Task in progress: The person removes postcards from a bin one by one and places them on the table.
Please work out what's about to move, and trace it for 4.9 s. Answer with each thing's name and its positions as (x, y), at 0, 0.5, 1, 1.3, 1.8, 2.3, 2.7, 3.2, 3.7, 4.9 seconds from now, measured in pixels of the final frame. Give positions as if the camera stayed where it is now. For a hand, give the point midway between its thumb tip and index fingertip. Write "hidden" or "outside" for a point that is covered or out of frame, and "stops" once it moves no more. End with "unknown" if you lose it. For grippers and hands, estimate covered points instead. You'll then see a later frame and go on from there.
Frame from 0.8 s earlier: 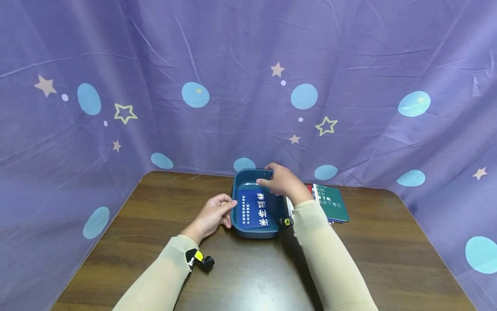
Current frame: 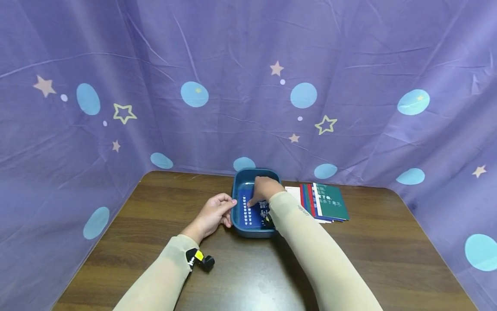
blue postcard reading 保持温柔: (255, 210) (255, 210) (268, 194) (283, 185) (312, 186) (333, 194) (338, 198) stops
right hand: (246, 195) (249, 196) (261, 184) (278, 176) (308, 178) (330, 185) (335, 190) (333, 196) (334, 192) (276, 179)

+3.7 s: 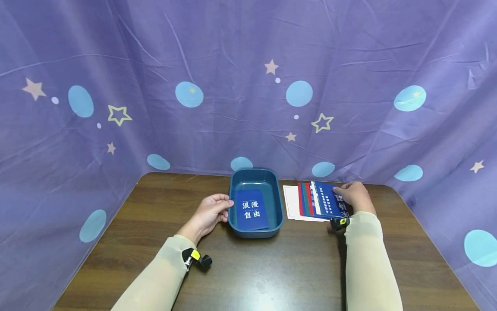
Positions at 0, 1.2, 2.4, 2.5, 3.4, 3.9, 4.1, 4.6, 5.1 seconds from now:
blue postcard reading 浪漫自由: (251, 209) (251, 209) (251, 209) (252, 209) (270, 188) (293, 183) (310, 184) (337, 192) (334, 198)
right hand: (332, 191) (273, 178) (243, 198) (245, 199) (273, 175) (293, 174) (309, 174) (336, 183) (334, 192)

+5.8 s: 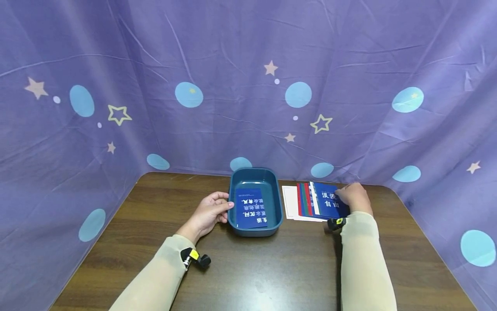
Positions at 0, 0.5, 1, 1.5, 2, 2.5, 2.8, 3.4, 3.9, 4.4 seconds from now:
blue postcard with multiple text rows reading 生活沉闷: (251, 208) (251, 208) (251, 208) (251, 208) (250, 209) (254, 206) (257, 198) (281, 180) (308, 178) (339, 187)
right hand: (334, 193) (314, 178) (282, 177) (250, 186) (241, 193) (249, 194) (252, 185) (281, 171) (306, 171) (339, 177)

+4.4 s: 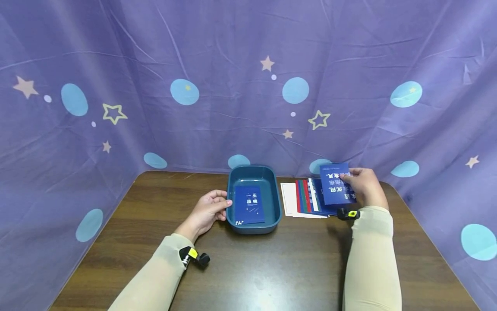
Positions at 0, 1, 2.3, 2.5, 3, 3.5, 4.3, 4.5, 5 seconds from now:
blue postcard with multiple text rows reading 生活沉闷: (337, 184) (330, 197) (325, 198) stops
blue postcard reading 一点温暖: (249, 204) (249, 204) (249, 204) (249, 204) (249, 204) (246, 206) (254, 192) (257, 187) (281, 176)
right hand: (337, 173) (332, 193) (285, 171) (269, 175) (244, 184) (238, 194) (250, 182) (255, 178) (283, 170)

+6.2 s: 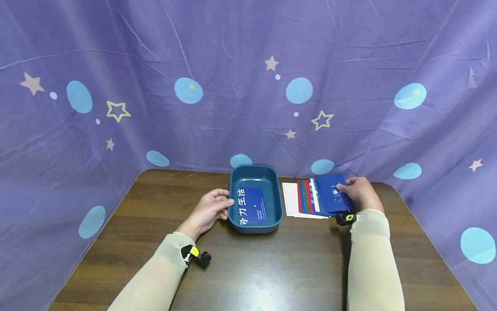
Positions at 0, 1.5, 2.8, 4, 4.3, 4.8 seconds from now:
blue postcard reading 努力生活: (252, 205) (252, 205) (250, 207) (256, 183) (281, 178) (317, 180)
right hand: (335, 187) (306, 175) (242, 197) (255, 176) (277, 171) (314, 173)

